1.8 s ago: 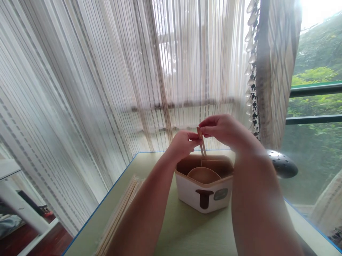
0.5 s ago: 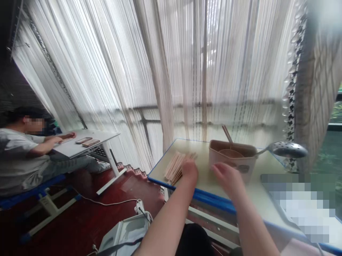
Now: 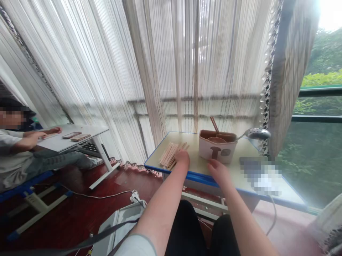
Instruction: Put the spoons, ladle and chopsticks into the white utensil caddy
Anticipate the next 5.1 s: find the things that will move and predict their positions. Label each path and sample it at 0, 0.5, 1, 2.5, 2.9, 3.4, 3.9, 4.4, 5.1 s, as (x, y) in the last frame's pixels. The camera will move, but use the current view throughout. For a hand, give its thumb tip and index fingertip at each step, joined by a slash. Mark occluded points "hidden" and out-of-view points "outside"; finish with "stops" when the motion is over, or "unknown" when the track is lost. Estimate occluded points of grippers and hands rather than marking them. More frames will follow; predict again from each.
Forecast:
wooden chopstick: (179, 156) (180, 153) (182, 148) (183, 145) (188, 150) (186, 147) (187, 147) (191, 136) (213, 108)
left hand: (183, 154)/(185, 154) (182, 149)/(182, 144) (185, 146)/(185, 143) (185, 147)/(184, 145) (188, 151)/(188, 148) (186, 145)/(184, 143) (187, 144)/(185, 142) (192, 136)/(191, 135) (212, 102)/(210, 101)
right hand: (209, 164)/(208, 161) (209, 164)/(208, 162) (209, 164)/(208, 162) (206, 166)/(205, 163) (199, 159)/(198, 152) (201, 158)/(197, 158) (199, 158)/(197, 158) (202, 152)/(199, 152) (222, 121)/(223, 125)

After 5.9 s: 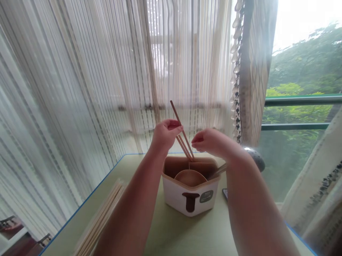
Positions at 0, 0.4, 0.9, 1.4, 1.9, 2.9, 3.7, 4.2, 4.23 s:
wooden chopstick: (183, 130) (182, 133) (179, 139) (179, 142) (184, 148) stops
left hand: (185, 126)/(181, 124) (184, 128)/(180, 126) (179, 126)/(177, 126) (174, 125)/(173, 125) (183, 137)/(179, 137) (185, 139)/(183, 136) (188, 142)/(185, 138) (172, 130)/(162, 123) (167, 129)/(157, 123)
right hand: (194, 146)/(193, 148) (188, 143)/(188, 147) (185, 148)/(186, 150) (186, 151)/(185, 153) (189, 156)/(189, 156) (193, 158)/(192, 161) (191, 159)/(192, 163) (189, 156)/(194, 151) (189, 153)/(194, 148)

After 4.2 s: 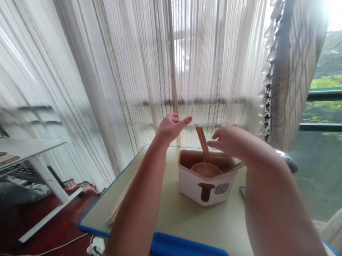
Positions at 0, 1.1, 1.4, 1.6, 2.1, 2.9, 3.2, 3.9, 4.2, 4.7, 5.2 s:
wooden chopstick: hidden (146, 189) (155, 189) (157, 181) (159, 178) (153, 171) (166, 201) (162, 184) (150, 168) (127, 130) (173, 80)
left hand: (189, 121)/(179, 116) (156, 188)/(159, 186) (154, 185)/(157, 183) (158, 178)/(158, 177) (160, 182)/(162, 179) (149, 184)/(151, 180) (145, 177)/(146, 174) (160, 184)/(162, 184) (144, 173)/(145, 173) (118, 120)/(117, 122) (151, 83)/(149, 93)
right hand: (209, 145)/(214, 142) (194, 232)/(191, 215) (195, 232)/(191, 218) (197, 230)/(191, 216) (201, 230)/(193, 218) (150, 165)/(148, 161) (137, 165)/(132, 167) (172, 139)/(171, 141) (167, 153)/(162, 148) (162, 146)/(158, 143) (185, 127)/(182, 122)

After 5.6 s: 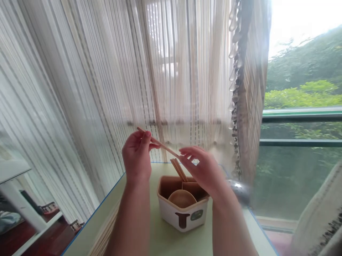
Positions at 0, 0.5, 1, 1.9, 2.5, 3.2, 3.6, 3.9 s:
wooden chopstick: (163, 146) (171, 154) (175, 151) (177, 157) (181, 165) stops
left hand: (150, 132)/(148, 134) (164, 137)/(162, 138) (172, 141)/(170, 138) (173, 146)/(173, 146) (176, 152)/(177, 151) (179, 161)/(180, 156) (178, 159)/(180, 155) (179, 159)/(178, 154)
right hand: (181, 157)/(179, 152) (178, 163)/(176, 166) (184, 160)/(180, 163) (188, 170)/(186, 175) (189, 172)/(187, 177) (189, 174)/(188, 178) (189, 177)/(186, 175) (189, 179)/(184, 172)

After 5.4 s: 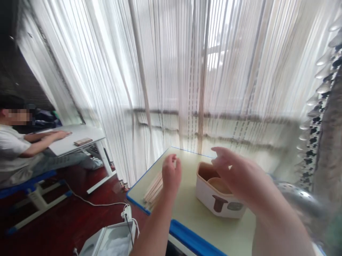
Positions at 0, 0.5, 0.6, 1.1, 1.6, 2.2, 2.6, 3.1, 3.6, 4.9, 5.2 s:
wooden chopstick: hidden hidden hidden (165, 193) (173, 191) (175, 187) (180, 200) (203, 215) (209, 215) (219, 177) (230, 165)
left hand: (176, 159)/(177, 156) (178, 187)/(181, 181) (175, 189)/(180, 183) (176, 192)/(177, 187) (172, 190)/(176, 187) (177, 188)/(180, 181) (185, 203)/(188, 196) (201, 221)/(209, 214) (203, 217)/(210, 210) (218, 182)/(220, 182) (230, 171)/(229, 170)
right hand: (216, 160)/(211, 150) (194, 208)/(189, 201) (197, 214)/(191, 205) (206, 230)/(201, 218) (207, 223)/(203, 215) (205, 226)/(201, 218) (202, 225)/(201, 217) (231, 228)/(219, 214) (227, 222)/(218, 218) (218, 165)/(220, 159) (240, 157)/(237, 149)

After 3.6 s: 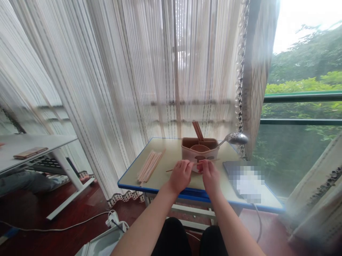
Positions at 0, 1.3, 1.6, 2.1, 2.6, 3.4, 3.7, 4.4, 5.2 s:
wooden chopstick: (193, 165) (197, 133) (202, 127) (200, 112) (201, 112) (199, 118) (200, 119) (201, 126) (203, 130)
left hand: (190, 170)/(194, 163) (197, 138)/(197, 139) (202, 130)/(201, 131) (203, 111)/(201, 113) (204, 115)/(203, 116) (200, 112)/(199, 110) (201, 115)/(200, 114) (200, 115)/(199, 115) (202, 119)/(202, 120)
right hand: (205, 161)/(199, 164) (195, 122)/(196, 120) (206, 115)/(204, 113) (207, 126)/(206, 125) (206, 128)/(205, 129) (205, 133)/(204, 135) (204, 132)/(203, 134) (203, 134)/(202, 134) (206, 134)/(205, 137)

